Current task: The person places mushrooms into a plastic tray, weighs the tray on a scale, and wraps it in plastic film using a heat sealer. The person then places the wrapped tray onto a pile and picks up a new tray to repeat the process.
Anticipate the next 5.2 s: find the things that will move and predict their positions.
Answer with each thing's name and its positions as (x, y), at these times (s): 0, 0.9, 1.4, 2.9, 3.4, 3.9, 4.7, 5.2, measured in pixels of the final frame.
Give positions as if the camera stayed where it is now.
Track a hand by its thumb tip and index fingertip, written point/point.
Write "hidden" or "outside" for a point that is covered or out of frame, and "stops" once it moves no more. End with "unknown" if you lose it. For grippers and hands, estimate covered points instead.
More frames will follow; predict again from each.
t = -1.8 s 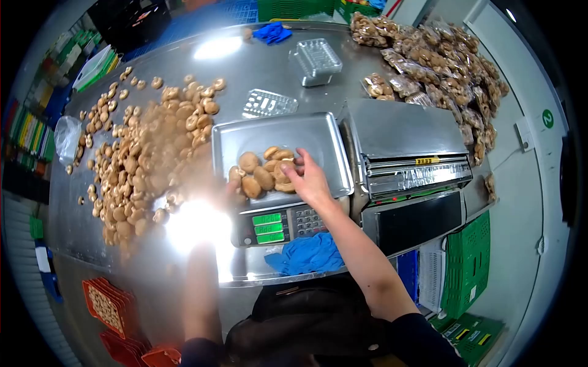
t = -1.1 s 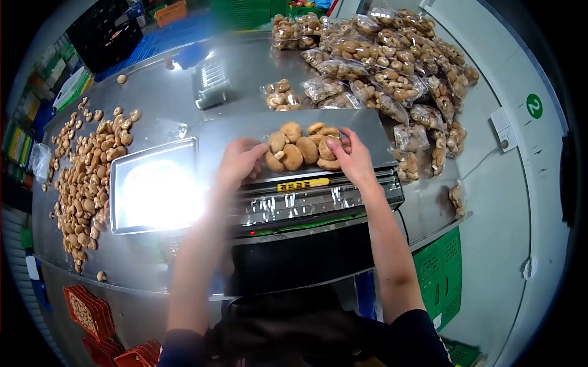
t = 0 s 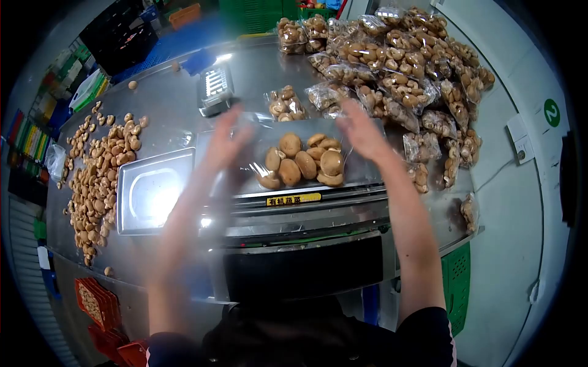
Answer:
clear plastic tray of mushrooms: (301, 161) (294, 274) (275, 318) hidden hidden hidden hidden hidden
clear plastic tray of mushrooms: (173, 138) (173, 138) (173, 138) (173, 138) (173, 138) (173, 138) (162, 141) (80, 217)
left hand: (246, 129)/(242, 122) (237, 261)/(235, 265) (246, 306)/(248, 312) (236, 296)/(245, 295) (129, 278)/(116, 270) (89, 248)/(86, 245) (90, 218)/(80, 218) (74, 221)/(71, 211)
right hand: (339, 119)/(342, 108) (353, 251)/(352, 258) (301, 305)/(299, 304) (401, 109)/(378, 97) (187, 232)/(197, 245) (117, 186)/(119, 187) (162, 155)/(161, 129) (74, 230)/(79, 213)

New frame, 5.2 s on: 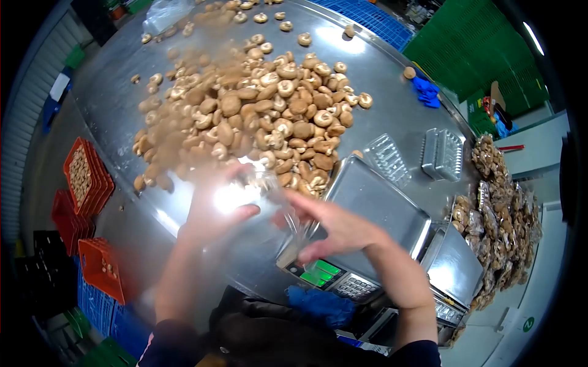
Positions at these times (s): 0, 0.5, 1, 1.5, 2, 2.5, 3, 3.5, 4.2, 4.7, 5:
clear plastic tray of mushrooms: (266, 197) (223, 231) (216, 173) (222, 184) (258, 209) (367, 242) (367, 247) (367, 247) (367, 247) (374, 252) (419, 282)
brown mushroom: hidden hidden hidden hidden hidden hidden hidden (335, 246) (374, 256) (372, 254) (419, 285)
left hand: (251, 201)/(239, 161) (188, 238)/(192, 235) (191, 165)/(195, 163) (193, 189)/(193, 178) (216, 221)/(215, 205) (328, 249)/(335, 231) (259, 213)/(256, 198) (329, 260)/(336, 241) (345, 248)/(339, 223) (336, 242)/(338, 228) (391, 274)/(391, 259)
right hand: (297, 259)/(279, 195) (250, 248)/(246, 234) (242, 176)/(239, 176) (250, 195)/(248, 189) (293, 231)/(290, 218) (389, 264)/(396, 251) (400, 274)/(403, 264) (400, 285)/(403, 274) (404, 280)/(410, 270) (397, 265)/(406, 252) (435, 292)/(441, 277)

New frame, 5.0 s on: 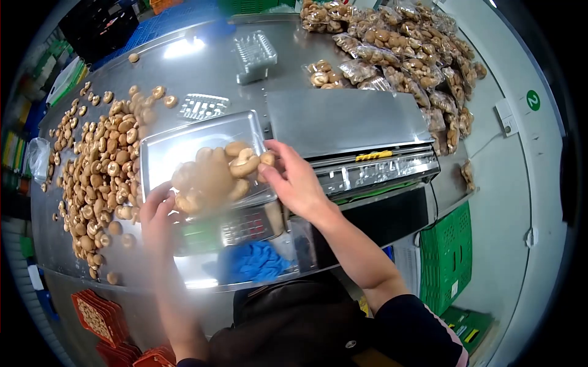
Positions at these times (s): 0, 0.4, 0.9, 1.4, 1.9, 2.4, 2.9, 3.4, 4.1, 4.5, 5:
clear plastic tray of mushrooms: (221, 175) (372, 122) (389, 120) (389, 120) (407, 149) (386, 224) (350, 281) (397, 307) (489, 140) hidden hidden
brown mushroom: (213, 179) (375, 119) (391, 117) (391, 117) hidden hidden hidden hidden hidden hidden hidden
left hand: (171, 194)/(173, 182) (334, 125)/(327, 119) (330, 181)/(345, 162) (344, 97)/(347, 96) (371, 124)/(366, 140) (340, 218)/(334, 231) (326, 281)/(329, 280) (405, 298)/(403, 282) (339, 232)/(341, 234) (253, 257)/(254, 252) (103, 271)/(93, 279)
right hand: (265, 167)/(270, 146) (400, 122)/(397, 112) (435, 157)/(428, 148) (478, 117)/(474, 111) (432, 133)/(431, 140) (416, 197)/(412, 202) (358, 259)/(356, 266) (380, 267)/(372, 265) (478, 161)/(468, 156) (424, 148)/(420, 162) (214, 209)/(220, 212)

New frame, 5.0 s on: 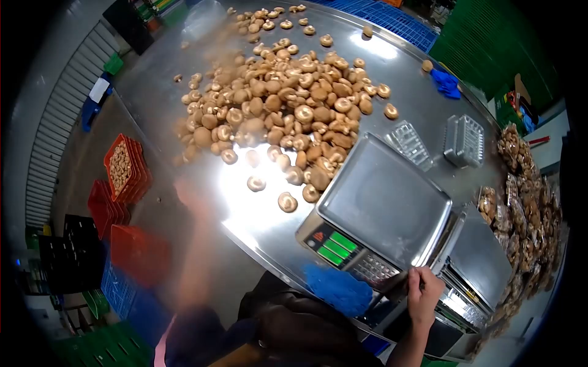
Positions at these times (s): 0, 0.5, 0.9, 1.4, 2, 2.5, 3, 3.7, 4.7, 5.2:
clear plastic tray of mushrooms: (410, 145) (410, 145) (404, 140) (403, 138) (264, 211) (247, 200) (258, 136) (269, 158) (381, 208) (381, 208)
brown mushroom with white stem: hidden hidden hidden hidden hidden hidden hidden (247, 161) (373, 211) (368, 216)
left hand: (202, 180)/(181, 175) (229, 141)/(214, 127) (242, 135)/(225, 134) (244, 150)/(232, 139) (244, 174)/(243, 181) (214, 197)/(219, 194) (233, 137)/(236, 129) (235, 166)/(237, 156) (354, 206)/(358, 191) (361, 219)/(364, 208)
right hand: (412, 272)/(412, 276) (419, 146)/(426, 139) (404, 160)/(419, 133) (406, 157)/(421, 129) (302, 196)/(268, 192) (270, 211)/(269, 204) (277, 139)/(276, 139) (301, 177)/(303, 171) (416, 239)/(426, 230) (388, 213)/(403, 186)

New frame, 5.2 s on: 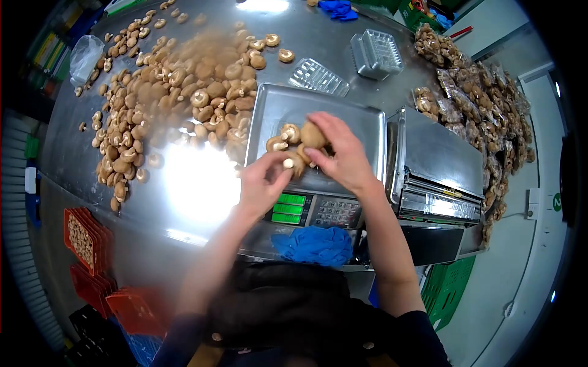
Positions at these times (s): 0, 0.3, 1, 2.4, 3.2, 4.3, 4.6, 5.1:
clear plastic tray of mushrooms: (305, 147) (305, 147) (305, 147) (305, 147) (305, 147) (312, 153) (313, 154) (421, 167)
brown mushroom with white stem: (292, 164) (235, 197) (204, 191) hidden hidden hidden hidden hidden
left hand: (288, 170)/(286, 158) (226, 197)/(223, 190) (143, 247)/(147, 249) (211, 167)/(207, 154) (226, 186)/(230, 188) (284, 172)/(271, 120) (283, 175)/(283, 119) (406, 199)/(396, 134)
right hand: (310, 151)/(313, 117) (293, 170)/(285, 140) (253, 193)/(244, 183) (323, 163)/(336, 139) (281, 214)/(281, 187) (333, 167)/(362, 142) (324, 175)/(358, 137) (427, 188)/(456, 149)

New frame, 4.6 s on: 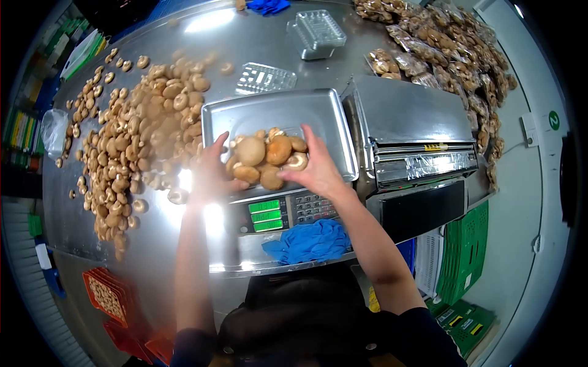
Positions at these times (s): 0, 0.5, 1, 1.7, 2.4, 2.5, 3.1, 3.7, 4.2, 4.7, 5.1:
clear plastic tray of mushrooms: (266, 158) (376, 135) (446, 120) (446, 119) (465, 146) (473, 171) (425, 237) (440, 284) (443, 270) (512, 163) hidden
left hand: (245, 187)/(226, 135) (367, 175)/(330, 110) (437, 138)/(431, 99) (410, 180)/(413, 175) (446, 133)/(439, 138) (458, 154)/(456, 163) (388, 229)/(383, 241) (437, 251)/(433, 241) (457, 257)/(449, 257) (437, 229)/(437, 231) (396, 231)/(399, 230)
right hand: (281, 175)/(306, 125) (392, 155)/(414, 100) (456, 129)/(458, 106) (480, 168)/(478, 163) (483, 134)/(481, 140) (488, 156)/(485, 161) (456, 207)/(456, 218) (428, 272)/(420, 274) (463, 254)/(452, 248) (510, 187)/(502, 179) (462, 157)/(458, 154)

